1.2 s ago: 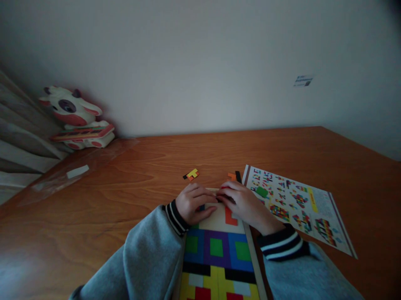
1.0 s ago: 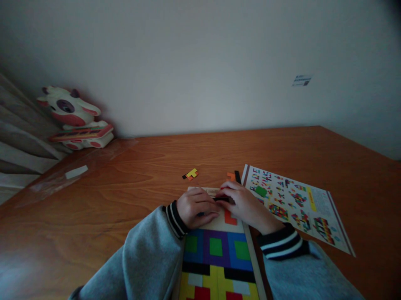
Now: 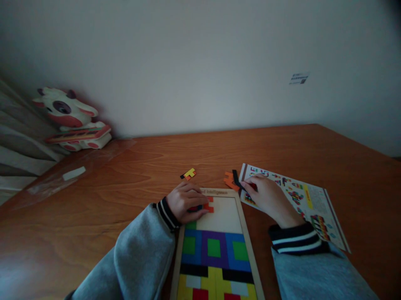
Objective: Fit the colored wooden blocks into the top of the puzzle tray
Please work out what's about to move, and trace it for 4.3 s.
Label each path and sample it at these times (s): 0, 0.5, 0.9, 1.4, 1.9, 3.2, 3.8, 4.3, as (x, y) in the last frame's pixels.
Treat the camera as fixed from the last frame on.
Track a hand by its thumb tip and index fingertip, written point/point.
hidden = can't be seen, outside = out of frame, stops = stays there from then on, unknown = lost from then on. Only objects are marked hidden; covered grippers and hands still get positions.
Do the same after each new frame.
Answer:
red wooden block: hidden (238, 184) (215, 200) stops
orange U-shaped block: (229, 175) (229, 175) (229, 175) (229, 175) (229, 175) (229, 175) (221, 193) (229, 206)
left hand: (207, 211)/(211, 202) (204, 207)/(206, 201) (203, 206)/(206, 201) (204, 206)/(207, 203) (205, 211)/(208, 206) (197, 192)/(201, 188) (191, 177)/(192, 172) (192, 179)/(193, 174)
right hand: (244, 183)/(245, 190) (236, 187)/(229, 182) (218, 201)/(215, 197) (217, 202)/(214, 201) (230, 183)/(224, 178) (226, 179)/(227, 170) (219, 198)/(218, 187) (234, 213)/(221, 198)

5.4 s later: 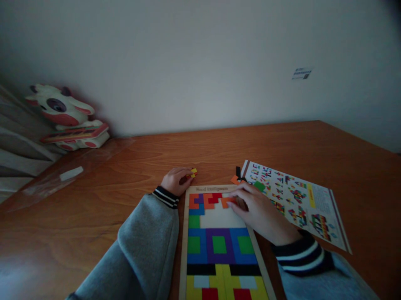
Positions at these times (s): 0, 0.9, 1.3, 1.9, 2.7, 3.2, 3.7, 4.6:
yellow T-shaped block: (194, 172) (194, 171) (194, 171) (194, 171) (214, 192) (245, 179) (238, 188) (216, 192)
orange U-shaped block: (189, 176) (189, 176) (189, 176) (189, 176) (189, 176) (192, 173) (191, 174) (222, 204)
left hand: (192, 178)/(193, 174) (192, 178)/(193, 175) (192, 178)/(193, 175) (192, 178)/(194, 175) (205, 196)/(209, 197) (192, 180)/(192, 172) (187, 177)/(190, 172) (213, 205)/(216, 203)
right hand: (232, 201)/(230, 201) (232, 200)/(223, 199) (235, 206)/(224, 196) (236, 193)/(230, 190) (217, 196)/(212, 190) (247, 182)/(245, 177) (246, 189)/(240, 188) (223, 199)/(219, 199)

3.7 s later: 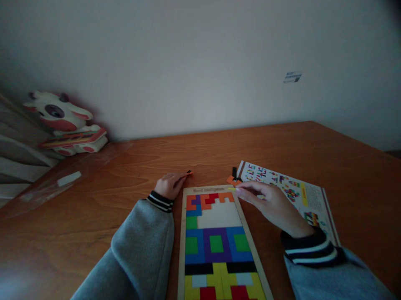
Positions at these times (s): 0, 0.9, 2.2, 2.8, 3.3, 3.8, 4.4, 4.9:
yellow T-shaped block: (233, 188) (212, 193) (207, 186) (207, 186) (207, 186) (212, 192) (211, 195) (230, 204)
orange U-shaped block: (189, 176) (217, 204) (235, 197) (232, 211) (231, 215) (222, 191) (206, 198) (200, 184)
left hand: (185, 179)/(188, 175) (209, 206)/(212, 204) (204, 191)/(203, 186) (204, 191)/(201, 185) (204, 191)/(201, 186) (207, 197)/(206, 194) (208, 199)/(207, 194) (199, 183)/(197, 180)
right hand: (241, 190)/(236, 189) (219, 200)/(215, 199) (236, 195)/(232, 191) (233, 206)/(231, 206) (233, 210)/(229, 205) (229, 189)/(229, 185) (216, 201)/(216, 198) (235, 205)/(231, 199)

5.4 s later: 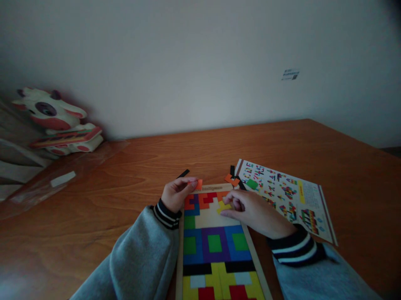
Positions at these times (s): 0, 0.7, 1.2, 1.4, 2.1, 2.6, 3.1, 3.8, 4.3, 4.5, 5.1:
yellow T-shaped block: (224, 207) (224, 203) (225, 197) stops
orange U-shaped block: (197, 184) (198, 185) (198, 187) (198, 186) (198, 183) (210, 194) (223, 190) (234, 195) (221, 213) (221, 217) (234, 213)
left hand: (197, 184)/(196, 181) (198, 184)/(197, 182) (199, 185)/(197, 182) (198, 185)/(197, 182) (195, 181)/(194, 175) (205, 195)/(205, 190) (195, 182)/(195, 176) stops
right hand: (225, 212)/(229, 207) (226, 207)/(231, 206) (229, 199)/(231, 195) (230, 200)/(227, 190) (226, 196)/(227, 188) (218, 196)/(214, 189) (231, 190)/(225, 186) (239, 189)/(234, 183) (219, 204)/(215, 203) (217, 209)/(213, 209) (231, 206)/(228, 193)

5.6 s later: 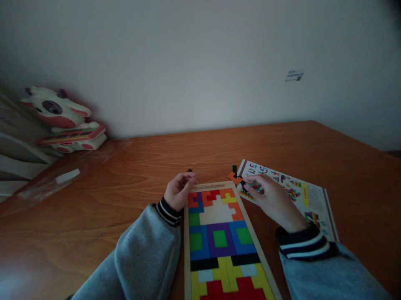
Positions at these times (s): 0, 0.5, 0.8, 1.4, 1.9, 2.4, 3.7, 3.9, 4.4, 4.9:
orange U-shaped block: (234, 178) (235, 178) (236, 178) (224, 190) (231, 179) (251, 177) (210, 206) (213, 203) (209, 216) (203, 219)
black wooden bar: (189, 171) (187, 174) (187, 176) (187, 177) (188, 177) (187, 177) (199, 182) stops
left hand: (194, 180)/(194, 176) (184, 181)/(188, 177) (185, 181)/(188, 178) (184, 181)/(189, 179) (184, 181)/(188, 178) (184, 181)/(186, 177) (196, 187)/(196, 183) stops
right hand: (246, 186)/(243, 182) (242, 185)/(235, 180) (243, 185)/(237, 178) (230, 197)/(226, 185) (236, 183)/(233, 175) (255, 179)/(254, 175) (216, 205)/(211, 201) (220, 201)/(218, 199) (213, 209)/(209, 210) (206, 218)/(206, 216)

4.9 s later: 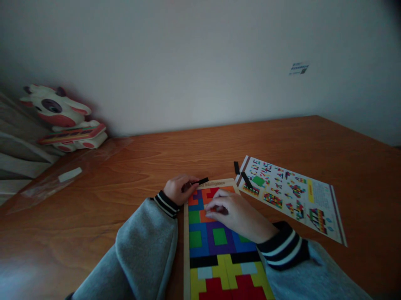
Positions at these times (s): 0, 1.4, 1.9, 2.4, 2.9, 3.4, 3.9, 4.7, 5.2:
black wooden bar: (246, 180) (246, 180) (246, 180) (244, 181) (246, 178) (246, 173) (228, 185) (215, 193) (215, 193)
black wooden bar: (201, 181) (201, 182) (200, 179) (205, 188) (213, 205) (217, 205) (217, 205) (217, 205) (219, 213)
left hand: (198, 185)/(199, 181) (196, 183)/(199, 180) (194, 183)/(197, 179) (200, 190)/(201, 185) (208, 206)/(211, 201) (212, 232)/(220, 209) (205, 197)/(211, 190) stops
right hand: (208, 215)/(208, 213) (256, 183)/(257, 178) (256, 182)/(258, 180) (250, 185)/(250, 186) (253, 179)/(252, 185) (253, 176)/(251, 179) (236, 184)/(234, 192) (225, 206)/(225, 200) (221, 206)/(221, 207)

